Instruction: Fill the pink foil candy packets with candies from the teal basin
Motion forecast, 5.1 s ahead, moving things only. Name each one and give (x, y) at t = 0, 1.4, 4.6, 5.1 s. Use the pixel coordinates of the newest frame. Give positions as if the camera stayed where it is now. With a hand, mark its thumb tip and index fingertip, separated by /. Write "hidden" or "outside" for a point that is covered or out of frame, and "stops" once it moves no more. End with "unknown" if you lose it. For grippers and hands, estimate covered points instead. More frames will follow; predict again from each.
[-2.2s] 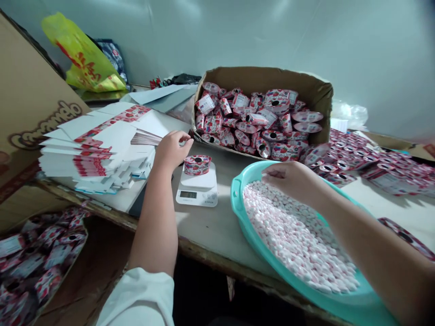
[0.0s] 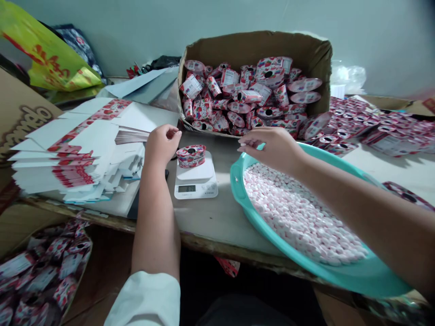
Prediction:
pink foil candy packet: (191, 157) (191, 157) hidden (249, 145)
right hand: (241, 147)/(239, 147) (193, 136)/(193, 138) unknown

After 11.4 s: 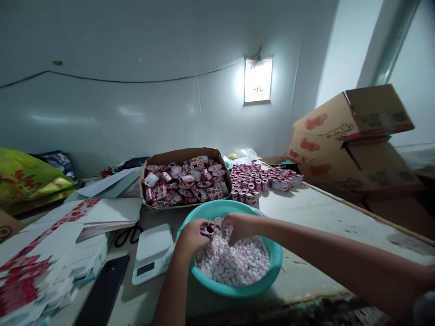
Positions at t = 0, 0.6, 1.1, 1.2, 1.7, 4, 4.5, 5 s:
left hand: (207, 237)/(213, 225) (210, 235)/(209, 224) (210, 234)/(214, 213) (210, 235)/(215, 218) (211, 238)/(214, 223) unknown
right hand: (231, 248)/(223, 238) (214, 231)/(206, 217) (248, 281)/(226, 248) (250, 285)/(228, 253) (242, 267)/(234, 256) unknown

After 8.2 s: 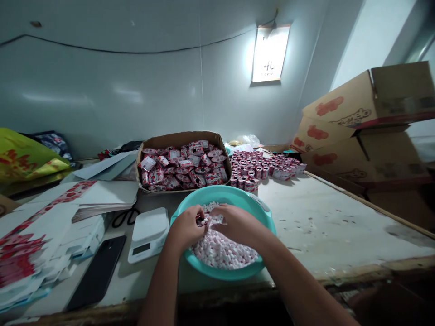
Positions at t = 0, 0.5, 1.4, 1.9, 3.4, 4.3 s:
pink foil candy packet: (201, 219) (201, 217) (176, 201) (140, 211) (148, 216) (156, 207)
left hand: (206, 225)/(204, 221) (206, 225)/(205, 205) (181, 201)/(168, 185) (146, 207)/(128, 202) (143, 213)/(137, 208) (158, 213)/(155, 200)
right hand: (216, 226)/(211, 218) (209, 232)/(199, 226) unknown

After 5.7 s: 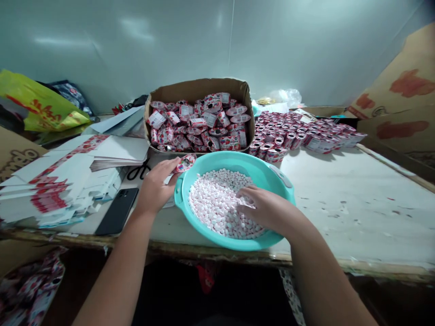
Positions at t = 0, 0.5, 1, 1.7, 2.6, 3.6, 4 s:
pink foil candy packet: (184, 164) (150, 159) (156, 173) stops
left hand: (178, 173)/(181, 159) (149, 163)/(142, 154) (151, 177)/(150, 164) (124, 163)/(128, 164) (131, 164)/(134, 166) (133, 164)/(139, 167) (126, 164)/(133, 165)
right hand: (239, 203)/(236, 198) (237, 212)/(233, 199) (238, 221)/(233, 200) (237, 195)/(239, 198) (240, 194)/(241, 192) (207, 184)/(210, 186) (151, 162)/(150, 162)

